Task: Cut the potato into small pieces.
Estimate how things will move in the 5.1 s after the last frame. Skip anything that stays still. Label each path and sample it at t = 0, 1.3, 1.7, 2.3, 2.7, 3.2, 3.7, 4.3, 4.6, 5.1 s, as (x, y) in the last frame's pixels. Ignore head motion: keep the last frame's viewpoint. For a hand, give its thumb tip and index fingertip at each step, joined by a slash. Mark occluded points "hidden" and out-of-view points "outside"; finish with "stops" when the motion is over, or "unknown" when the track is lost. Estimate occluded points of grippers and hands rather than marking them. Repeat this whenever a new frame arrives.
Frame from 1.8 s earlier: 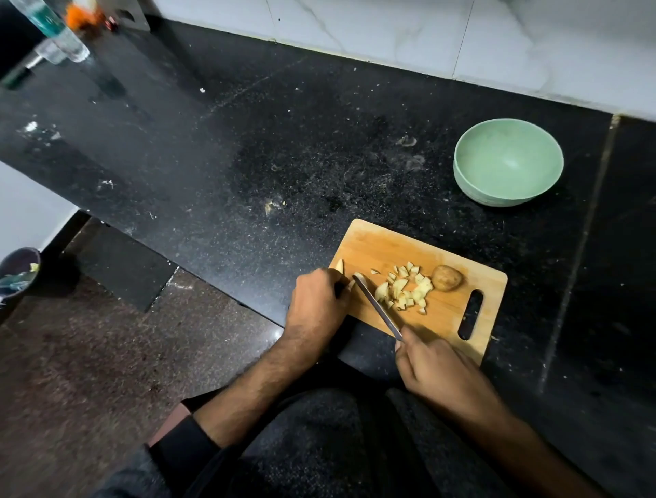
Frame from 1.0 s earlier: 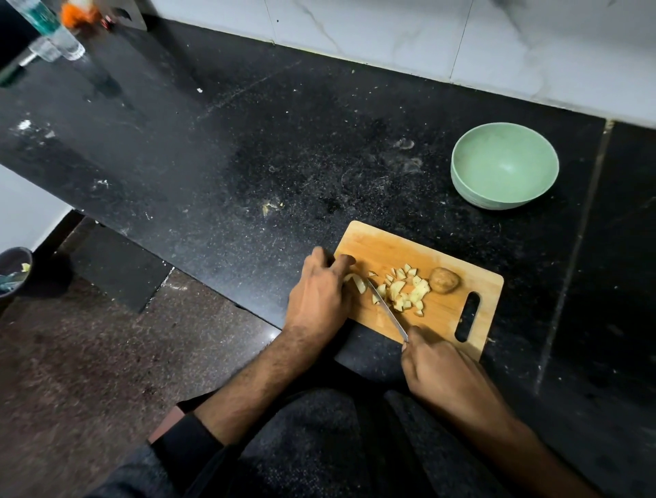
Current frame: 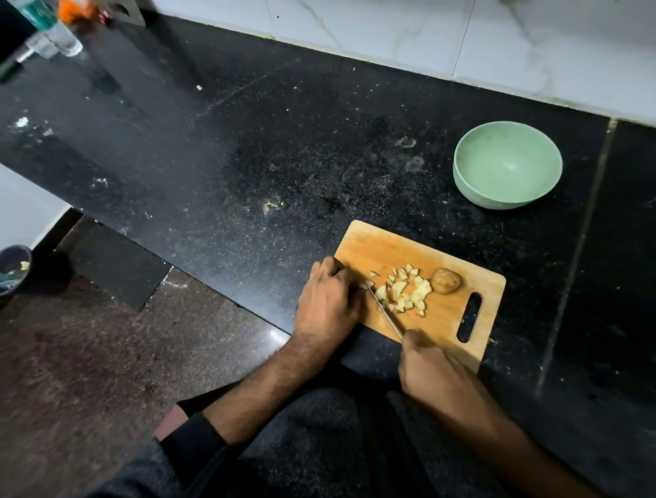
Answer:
kitchen knife: (387, 315) (390, 312) (389, 310) (402, 307) (384, 319) (394, 311) (390, 316) (384, 319) stops
pale potato slice: (366, 284) (363, 287) (368, 286) (378, 296) (353, 291) (357, 293) (352, 291) (357, 288) stops
left hand: (360, 286)/(355, 278) (369, 292)/(363, 272) (366, 284)/(365, 279) (383, 301)/(379, 287) (357, 302)/(353, 283) (358, 298)/(354, 290) (352, 290)/(350, 286) (354, 292)/(352, 285) (351, 287)/(350, 282) (352, 288)/(347, 288)
right hand: (409, 349)/(404, 332) (396, 342)/(394, 327) (395, 337)/(395, 329) (410, 335)/(407, 319) (396, 345)/(392, 329) (401, 343)/(398, 331) (399, 342)/(397, 333) stops

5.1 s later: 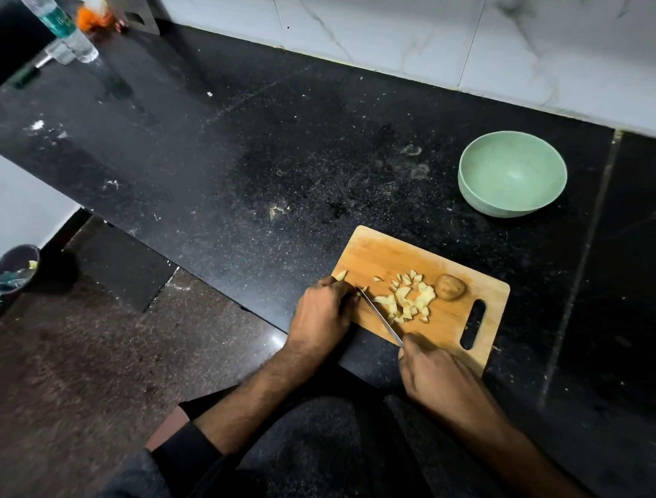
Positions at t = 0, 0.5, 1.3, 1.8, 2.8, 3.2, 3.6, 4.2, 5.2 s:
kitchen knife: (385, 321) (396, 333) (382, 325) (385, 319) (385, 313) (401, 336) (389, 318) (386, 313) (380, 318)
pale potato wedge: (340, 275) (340, 275) (340, 275) (340, 275) hidden hidden (343, 268) (359, 293) (356, 291)
left hand: (356, 292)/(351, 292) (352, 296)/(351, 296) (346, 299)/(350, 295) (351, 295)/(348, 292) (362, 293)/(363, 288) (363, 293)/(367, 288) (344, 272)/(353, 265) (365, 300)/(359, 287) (349, 289)/(353, 296)
right hand: (398, 346)/(396, 341) (413, 359)/(416, 364) (401, 352)/(401, 348) (401, 344)/(400, 344) (394, 340)/(396, 339) (414, 364)/(412, 367) (401, 345)/(403, 347) (400, 340)/(397, 338) (389, 343)/(391, 347)

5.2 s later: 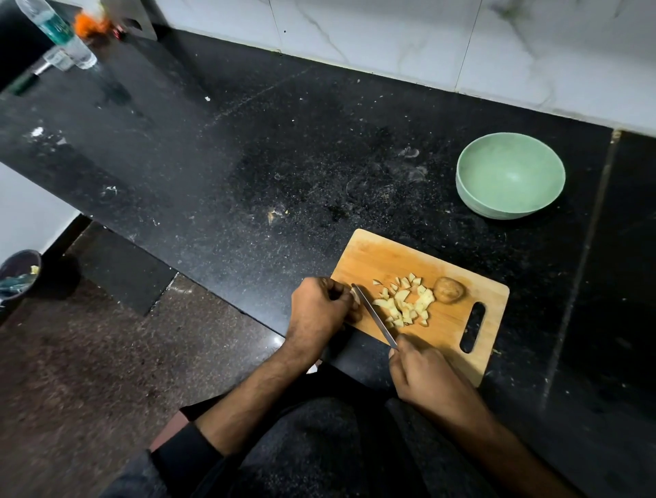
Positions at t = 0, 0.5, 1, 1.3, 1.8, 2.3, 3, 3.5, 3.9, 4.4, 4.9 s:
kitchen knife: (379, 321) (381, 319) (378, 321) (374, 322) (371, 322) (369, 317) (394, 340) (399, 329) (391, 322) (382, 320) (382, 323)
left hand: (348, 293)/(351, 299) (345, 299)/(346, 305) (351, 306)/(348, 299) (355, 302)/(352, 299) (351, 301)/(353, 299) (346, 302)/(353, 301) (348, 294)/(347, 286) (366, 300)/(364, 287) (366, 297)/(356, 289) (354, 298)/(352, 296) (353, 299)/(352, 298)
right hand: (388, 347)/(391, 351) (390, 346)/(389, 347) (389, 346)/(388, 347) (386, 348)/(385, 342) (385, 352)/(387, 338) (388, 350)/(386, 345) (404, 369)/(405, 371) (408, 353)/(404, 344) (400, 348)/(397, 344) (399, 348)/(402, 339) (395, 354)/(394, 344)

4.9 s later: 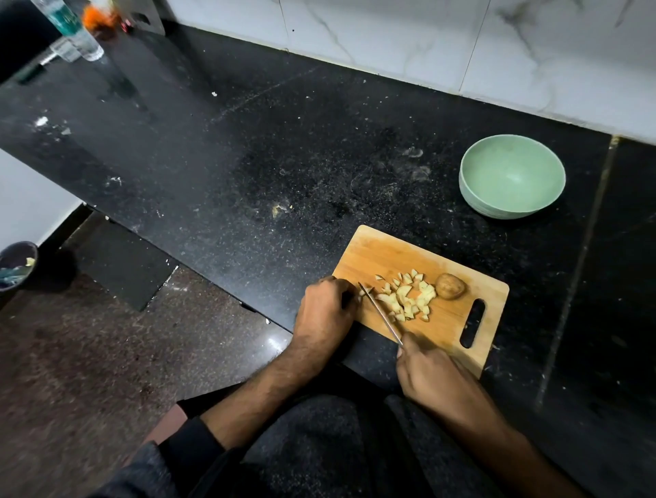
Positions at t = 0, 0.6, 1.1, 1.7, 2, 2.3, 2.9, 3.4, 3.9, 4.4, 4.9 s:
kitchen knife: (384, 317) (399, 335) (393, 329) (389, 314) (380, 314) (376, 316) (372, 313) (379, 321) (437, 306) (450, 325) (449, 316)
pale potato wedge: (364, 292) (364, 291) (362, 287) (349, 289) (356, 294) (352, 291) (352, 290) (355, 290) hidden hidden hidden
left hand: (356, 294)/(354, 292) (353, 294)/(356, 287) (347, 289)/(372, 281) (347, 287)/(348, 280) (357, 291)/(350, 288) (345, 288)/(351, 284) (348, 286)/(348, 281) (345, 287)/(349, 283) (395, 284)/(392, 281) (430, 305)/(428, 273) (382, 271)/(405, 266)
right hand: (396, 347)/(395, 338) (414, 362)/(413, 358) (405, 357)/(408, 359) (399, 342)/(399, 339) (394, 342)/(392, 335) (390, 341)/(390, 336) (386, 335)/(387, 323) (393, 347)/(397, 346) (444, 339)/(442, 339) (457, 351)/(455, 348) (455, 344)/(453, 339)

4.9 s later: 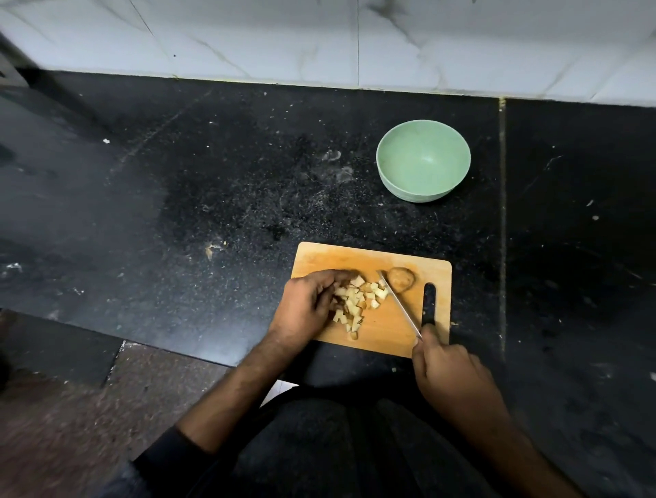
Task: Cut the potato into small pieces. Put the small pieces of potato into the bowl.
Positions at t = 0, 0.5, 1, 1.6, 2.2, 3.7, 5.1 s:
kitchen knife: (405, 310) (405, 306) (399, 309) (355, 303) (384, 289) (407, 293) (403, 304)
small brown potato: (400, 279) (400, 279) (400, 279) (400, 279) (400, 279) (383, 280) (371, 297)
pile of diced potato: (357, 303) (359, 300) (356, 301) (336, 301) (344, 308) (312, 287) (312, 287)
left hand: (332, 285)/(352, 273) (363, 313)/(367, 272) (341, 281)/(353, 274) (314, 264)/(328, 255) (370, 319)/(366, 279) (391, 290)/(378, 272) (378, 305)/(370, 284)
right hand: (416, 337)/(414, 330) (416, 333)/(414, 332) (408, 339)/(408, 337) (361, 322)/(361, 322) (394, 315)/(397, 324) (417, 321)/(419, 327) (416, 331)/(419, 337)

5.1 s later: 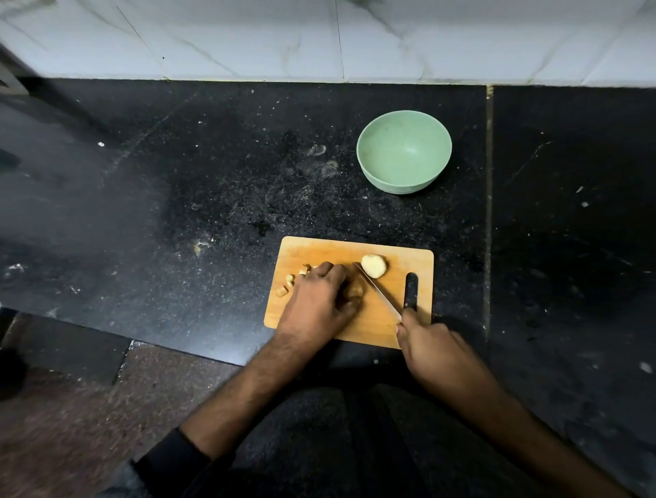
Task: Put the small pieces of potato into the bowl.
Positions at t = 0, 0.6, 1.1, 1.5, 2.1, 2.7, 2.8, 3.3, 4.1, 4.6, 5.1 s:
kitchen knife: (382, 296) (378, 294) (372, 299) (375, 304) (365, 293) (378, 312) (389, 323) (378, 315) (363, 309) stops
small brown potato: (353, 290) (353, 281) (347, 284) (347, 284) (347, 282) (346, 283) (342, 284) (341, 286) stops
left hand: (358, 297)/(351, 277) (358, 287)/(351, 278) (354, 285)/(344, 280) (350, 287)/(347, 283) (347, 287)/(348, 284) (349, 284)/(340, 278) (351, 286)/(342, 276) (353, 295)/(342, 285) (335, 293)/(350, 295) (332, 296)/(344, 293) (330, 297)/(343, 296)
right hand: (395, 322)/(399, 329) (389, 321)/(393, 328) (383, 329)/(391, 335) (389, 333)/(393, 337) (376, 318)/(384, 326) (394, 340)/(397, 349) (406, 354)/(408, 358) (388, 348)/(398, 357) (374, 339)/(383, 347) (373, 338)/(379, 343) (373, 337)/(379, 343)

